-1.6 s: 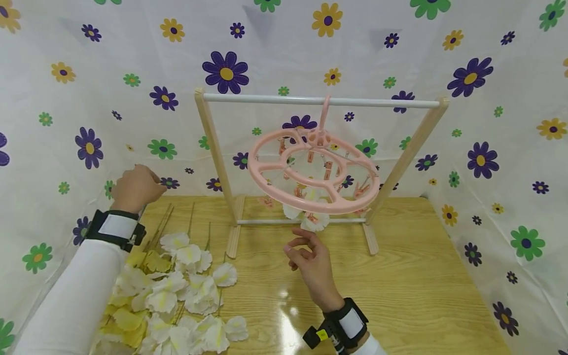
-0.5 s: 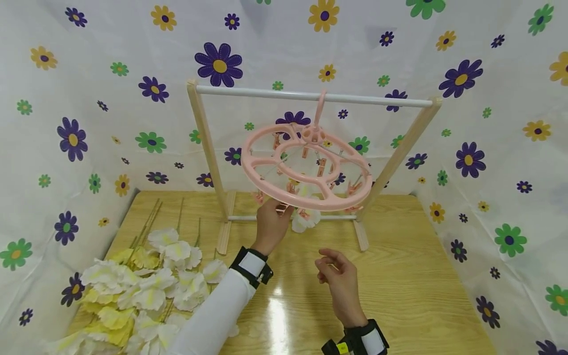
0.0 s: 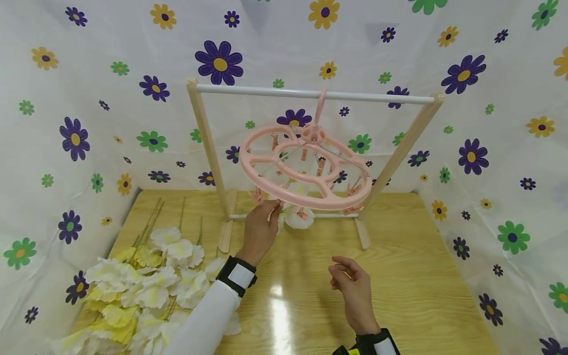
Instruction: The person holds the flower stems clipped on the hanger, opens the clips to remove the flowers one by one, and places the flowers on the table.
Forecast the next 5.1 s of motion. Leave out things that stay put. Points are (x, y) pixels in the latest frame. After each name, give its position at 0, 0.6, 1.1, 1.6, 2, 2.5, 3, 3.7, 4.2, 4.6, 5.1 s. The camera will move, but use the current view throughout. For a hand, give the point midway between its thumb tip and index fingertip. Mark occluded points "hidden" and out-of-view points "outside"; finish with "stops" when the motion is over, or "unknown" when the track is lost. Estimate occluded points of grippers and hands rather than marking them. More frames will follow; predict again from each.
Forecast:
pink round clip hanger: (306, 166) (300, 172) (292, 169) (295, 169) (293, 168) (294, 168) (296, 168) (298, 171) (298, 166) stops
white artificial flower: (280, 211) (196, 226) (179, 236) (176, 238) (182, 240) (187, 240) (187, 246) (179, 242) (172, 229) (163, 239) (143, 245)
left hand: (274, 204) (247, 213) (239, 217) (240, 217) (241, 216) (243, 217) (241, 215) (233, 221) (222, 218) (183, 173) (162, 171)
right hand: (319, 257) (310, 265) (285, 253) (266, 206) (276, 192) (278, 190) (273, 192) (274, 194) (276, 192) (273, 203) (269, 235)

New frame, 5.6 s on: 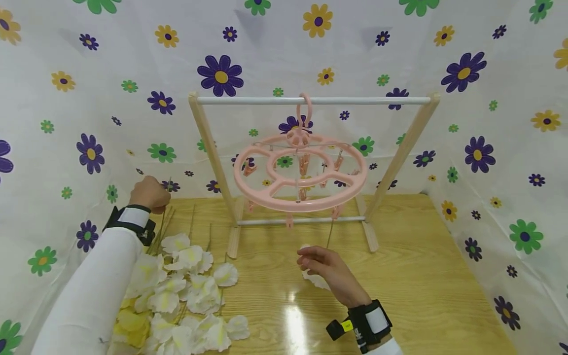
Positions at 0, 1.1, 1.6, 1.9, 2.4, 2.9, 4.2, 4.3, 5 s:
white artificial flower: (321, 267) (321, 267) (323, 267) (314, 272) (265, 283) (220, 254) (218, 253) (218, 253) (217, 270)
right hand: (291, 250) (332, 261) (341, 268) (335, 259) (310, 221) (293, 215) (296, 212) (297, 211) (305, 209)

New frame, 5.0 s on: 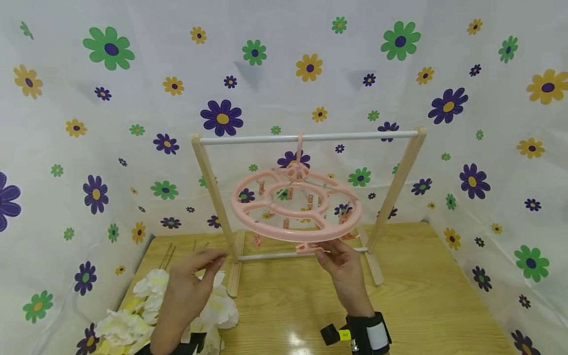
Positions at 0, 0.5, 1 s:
white artificial flower: (216, 306) (153, 266) (137, 304)
left hand: (221, 250) (150, 208) (153, 225)

